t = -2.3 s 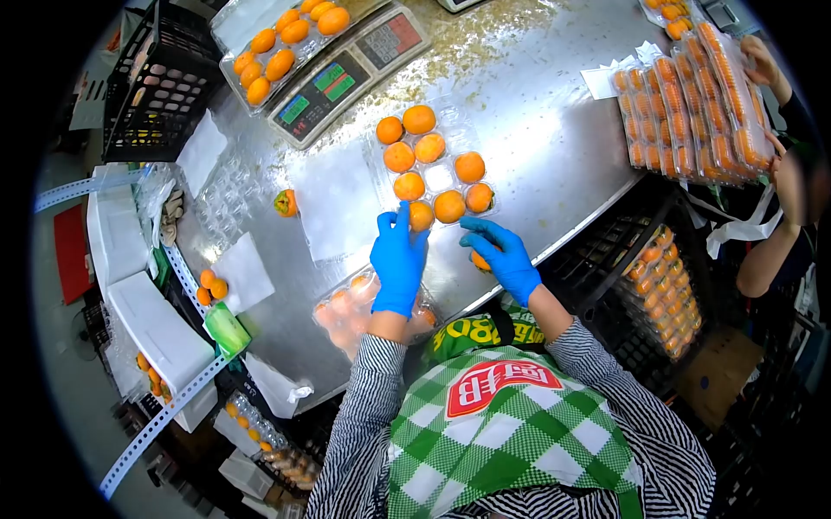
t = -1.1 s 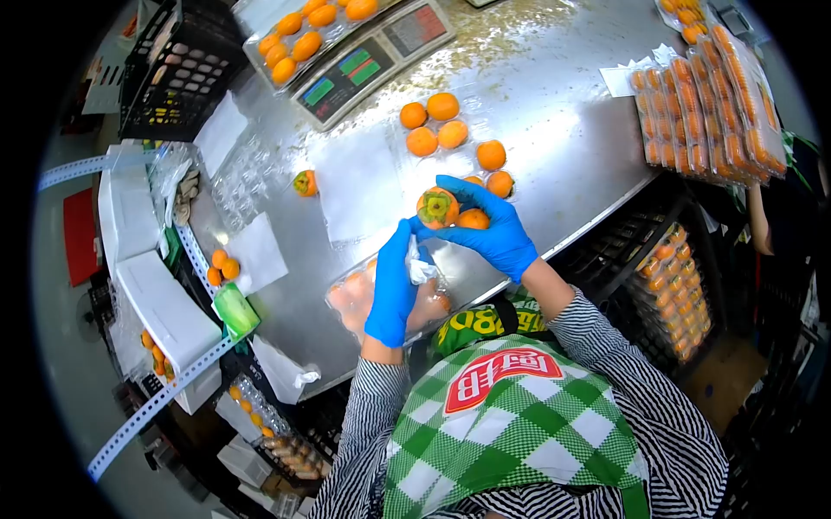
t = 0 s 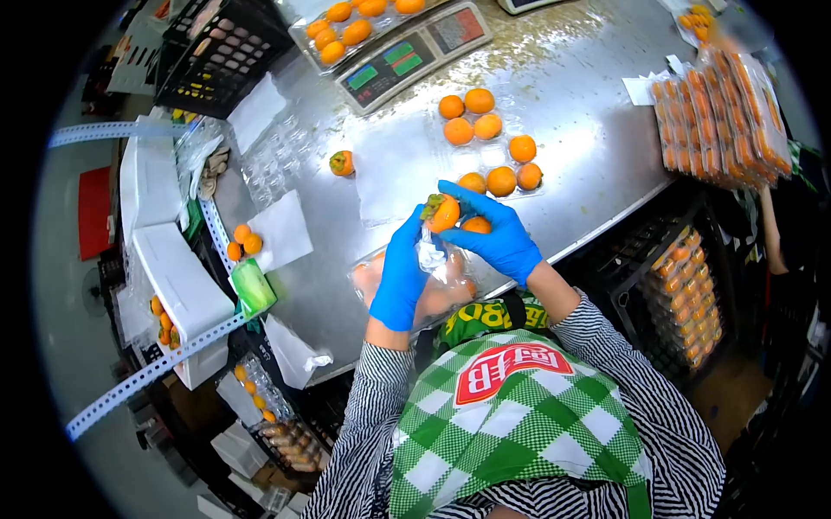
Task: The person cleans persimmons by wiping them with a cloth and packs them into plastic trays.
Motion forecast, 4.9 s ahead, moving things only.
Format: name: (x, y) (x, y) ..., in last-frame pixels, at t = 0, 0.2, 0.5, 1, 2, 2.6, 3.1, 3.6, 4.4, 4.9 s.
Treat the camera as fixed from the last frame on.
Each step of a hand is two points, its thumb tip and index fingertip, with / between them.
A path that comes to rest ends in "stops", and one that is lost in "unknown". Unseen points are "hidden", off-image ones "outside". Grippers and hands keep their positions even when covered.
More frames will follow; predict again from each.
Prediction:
orange persimmon with green calyx: (440, 211) (411, 213) (312, 262) (145, 330) hidden hidden hidden hidden hidden hidden
orange persimmon with green calyx: (476, 227) (447, 228) (385, 282) (383, 287) (504, 195) (479, 157) (460, 158) (434, 179) (402, 217) (383, 222)
crumpled white wiping cloth: (430, 254) (414, 270) (327, 304) (152, 318) hidden (461, 174) (437, 178) (408, 210) (379, 264) (387, 284)
left hand: (416, 210)/(434, 207) (399, 232)/(407, 214) (304, 284)/(302, 261) (138, 329)/(143, 314) (471, 183)/(474, 163) (489, 172)/(462, 137) (468, 174)/(442, 145) (429, 201)/(409, 174) (414, 247)/(371, 209) (376, 250)/(376, 231)
right hand: (446, 237)/(446, 185) (417, 243)/(416, 191) (358, 300)/(339, 249) (353, 301)/(345, 276) (521, 187)/(493, 176) (489, 156)/(481, 144) (483, 147)/(452, 153) (457, 164)/(426, 178) (425, 201)/(382, 219) (422, 213)/(400, 229)

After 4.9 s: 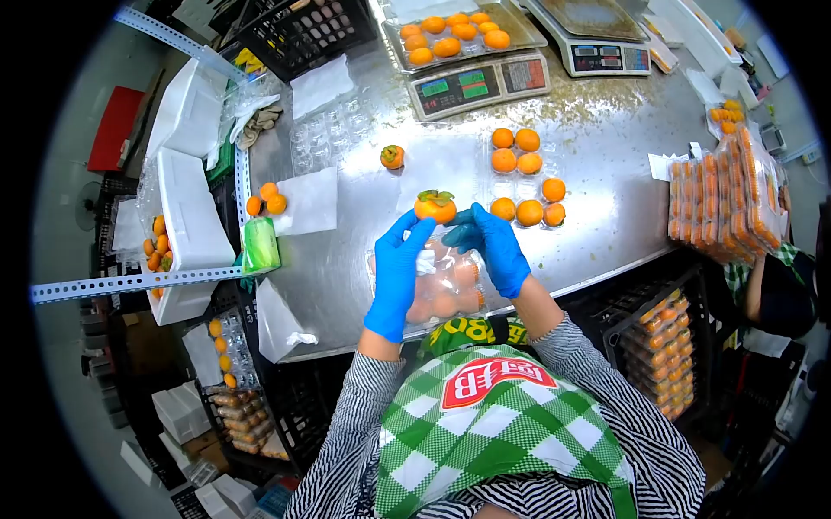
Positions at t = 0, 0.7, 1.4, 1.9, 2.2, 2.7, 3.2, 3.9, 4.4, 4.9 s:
orange persimmon with green calyx: (435, 208) (399, 226) (344, 238) (341, 230) (284, 214) (283, 218) (290, 209) stops
orange persimmon with green calyx: (392, 157) (392, 157) (392, 157) (392, 157) (392, 157) (392, 157) (392, 157) (392, 157) (373, 160) (400, 193)
crumpled white wiping cloth: (425, 261) (349, 261) (317, 263) (320, 250) (276, 231) (281, 239) (287, 247) (329, 212) (370, 183) (400, 237)
left hand: (428, 225)/(427, 212) (366, 249)/(360, 230) (335, 260)/(321, 232) (335, 246)/(321, 222) (287, 220)/(272, 215) (289, 221)/(270, 218) (294, 241)/(279, 235) (377, 184)/(364, 160) (381, 168)/(369, 153) (378, 201)/(404, 203)
right hand: (476, 207)/(448, 218) (402, 241)/(400, 216) (352, 232)/(349, 233) (345, 229)/(343, 216) (364, 235)/(360, 229) (369, 247)/(363, 244) (380, 248)/(374, 246) (420, 252)/(412, 248) (478, 244)/(470, 234) (406, 217)/(411, 162)

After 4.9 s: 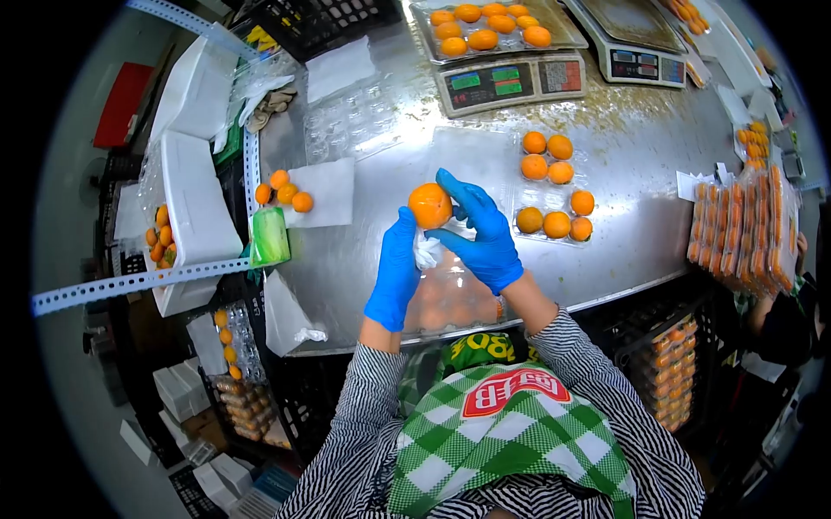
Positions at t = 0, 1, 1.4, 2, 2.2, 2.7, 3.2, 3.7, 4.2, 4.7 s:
orange persimmon with green calyx: (430, 205) (399, 227) (354, 223) (280, 220) (285, 215) (293, 213) stops
orange persimmon: (534, 166) (534, 166) (534, 166) (534, 166) (534, 166) (534, 166) (534, 166) (534, 166) (531, 166) (522, 195)
crumpled white wiping cloth: (426, 252) (403, 279) (363, 269) (368, 268) (370, 268) (373, 268) hidden hidden hidden (515, 220)
left hand: (405, 211)/(432, 213) (402, 249)/(396, 222) (337, 238)/(371, 218) (291, 220)/(276, 221) (292, 222)/(273, 221) (360, 239)/(370, 247) (493, 235)/(494, 254) (516, 238)/(513, 252) (516, 245)/(512, 250) (540, 215)/(513, 178)
right hand: (436, 234)/(446, 174) (428, 221)/(398, 246) (401, 228)/(383, 237) (407, 230)/(392, 232) (407, 233)/(394, 234) (500, 248)/(488, 243) (570, 241)/(584, 211) (561, 207)/(572, 176) (534, 175)/(541, 156) (543, 194)/(534, 196)

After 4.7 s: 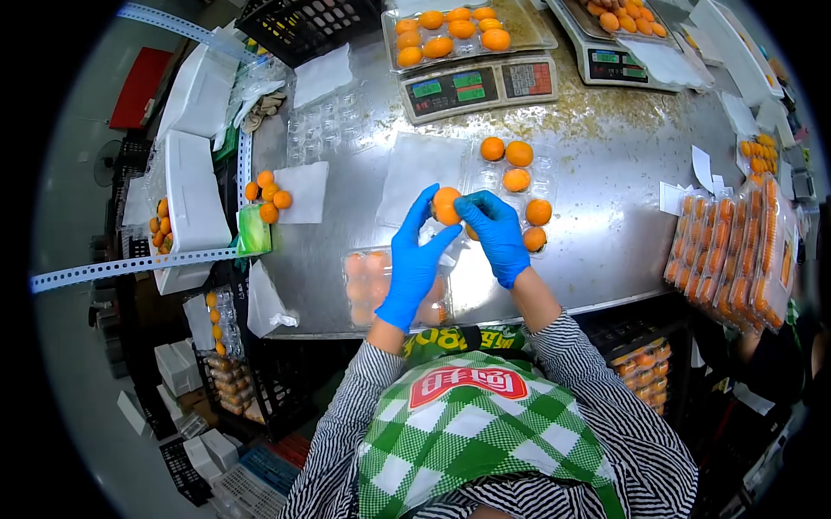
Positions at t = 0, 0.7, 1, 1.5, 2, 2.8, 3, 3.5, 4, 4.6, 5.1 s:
orange persimmon: (447, 205) (451, 207) (450, 211) (453, 216) (450, 218) (449, 217) (452, 218) (481, 199) stops
orange persimmon: (517, 179) (517, 179) (517, 179) (517, 179) (517, 179) (517, 179) (517, 179) (517, 179) (516, 181) (487, 198) (494, 200)
crumpled white wiping cloth: (430, 231) (445, 263) (439, 266) (442, 268) (440, 268) (422, 244) (430, 246) hidden hidden (455, 221) (466, 257)
left hand: (454, 227)/(433, 190) (442, 224)/(447, 199) (425, 228)/(450, 215) (433, 232)/(454, 220) (432, 238)/(450, 212) (453, 244)/(435, 198) (459, 245)/(436, 199) (424, 257)/(404, 222) (429, 251)/(420, 227) (485, 219)/(474, 187) (476, 217)/(474, 196)
right hand: (459, 205)/(458, 206) (462, 233)/(467, 180) (483, 205)/(467, 187) (462, 217)/(457, 192) (482, 205)/(471, 196) (462, 219)/(458, 186) (461, 225)/(454, 194) (472, 209)/(486, 183) (508, 184)/(528, 165) (496, 226)/(512, 177) (485, 227)/(509, 175)

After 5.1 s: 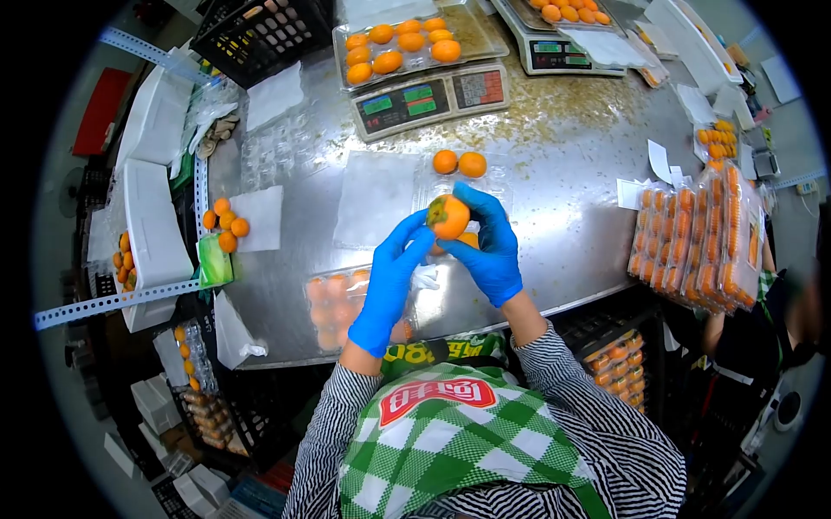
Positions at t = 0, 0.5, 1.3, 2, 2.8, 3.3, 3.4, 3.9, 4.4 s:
orange persimmon: (448, 217) (434, 227) (443, 197) (440, 186) stops
orange persimmon: (445, 162) (445, 162) (445, 162) (445, 162) (437, 158) (437, 154) (428, 157) (402, 193) (408, 201)
crumpled white wiping cloth: (425, 276) (410, 262) hidden hidden hidden hidden hidden hidden hidden
left hand: (431, 236)/(428, 214) (425, 247)/(414, 208) (390, 260)/(413, 259) (383, 261)/(400, 256) (382, 240)/(396, 234) (381, 244)/(390, 235) (390, 238)/(390, 223) (413, 215)/(387, 178) (419, 224)/(397, 188)
right hand: (441, 244)/(462, 191) (443, 257)/(450, 191) (441, 214)/(450, 179) (438, 198)/(448, 172) (433, 165)/(436, 147) (430, 158)/(436, 141) (428, 153)/(429, 146) (424, 186)/(408, 185) (418, 199)/(401, 187)

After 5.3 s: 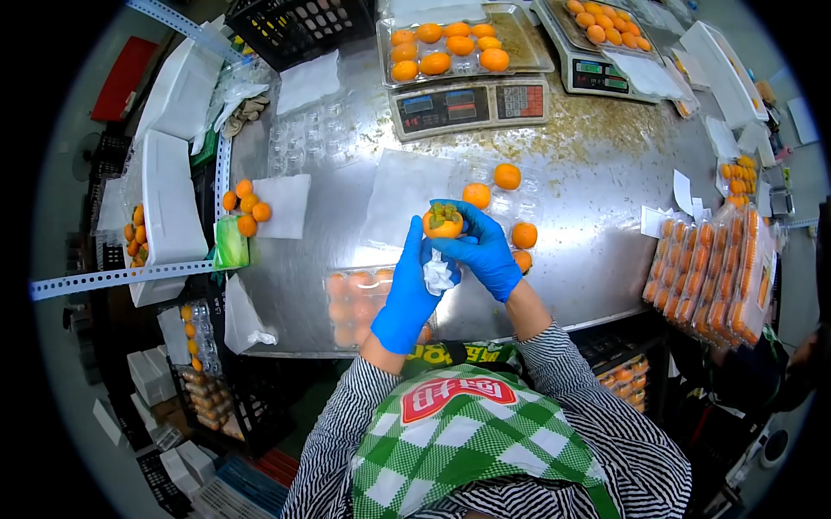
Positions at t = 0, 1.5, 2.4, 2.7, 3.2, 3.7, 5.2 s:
orange persimmon: (443, 222) (480, 173) stops
orange persimmon: (506, 176) (506, 176) (485, 207) (464, 228) (461, 259) (509, 233) (495, 233)
crumpled white wiping cloth: (438, 274) (409, 291) (430, 259) (439, 246) (443, 279) (432, 304) (390, 315)
left hand: (417, 223)/(449, 222) (404, 258)/(425, 256) (464, 244)/(441, 206) (475, 250)/(445, 209) (470, 282)/(449, 240) (448, 307)/(439, 278) (403, 318)/(401, 297)
right hand: (438, 242)/(441, 203) (502, 144)/(512, 132) (514, 208)/(473, 196) (485, 230)/(451, 218) (474, 263)/(464, 241) (504, 249)/(518, 214) (516, 240)/(536, 227)

